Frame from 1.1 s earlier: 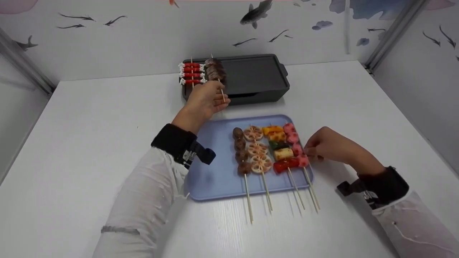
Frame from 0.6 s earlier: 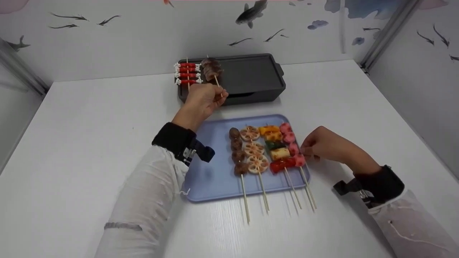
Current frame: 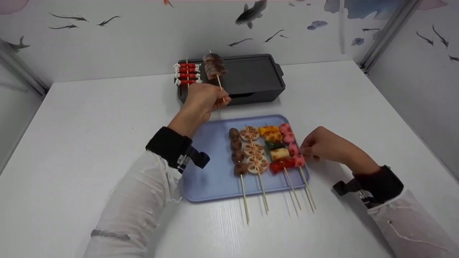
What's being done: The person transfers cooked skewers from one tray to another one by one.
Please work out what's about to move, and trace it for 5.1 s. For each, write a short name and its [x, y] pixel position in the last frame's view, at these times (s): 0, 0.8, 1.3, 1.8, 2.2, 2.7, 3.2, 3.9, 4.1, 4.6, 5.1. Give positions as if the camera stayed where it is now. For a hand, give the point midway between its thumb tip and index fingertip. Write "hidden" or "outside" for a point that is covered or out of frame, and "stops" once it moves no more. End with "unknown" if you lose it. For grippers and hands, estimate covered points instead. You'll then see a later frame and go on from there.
brown fish chunk skewer: [214, 67] [217, 80] [223, 100] [222, 127] [221, 143] [219, 149] [220, 154] stops
left hand: [229, 93] [228, 116] [232, 143] [228, 171] [227, 188] [226, 194] [229, 197] [231, 197] [230, 197] [225, 189] [208, 143]

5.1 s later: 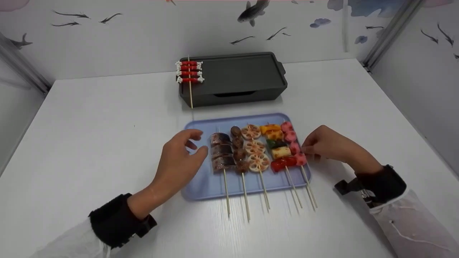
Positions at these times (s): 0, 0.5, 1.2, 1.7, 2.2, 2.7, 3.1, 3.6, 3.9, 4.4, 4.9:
red and white roll skewer: [189, 72] [189, 72] [190, 69] [196, 61] [190, 60] [191, 76] [187, 91] [193, 121] [195, 136] [196, 149] [197, 152]
left hand: [209, 141] [193, 104] [197, 89] [202, 85] [196, 89] [196, 112] [196, 132] [200, 161] [204, 175] [205, 187] [205, 190]

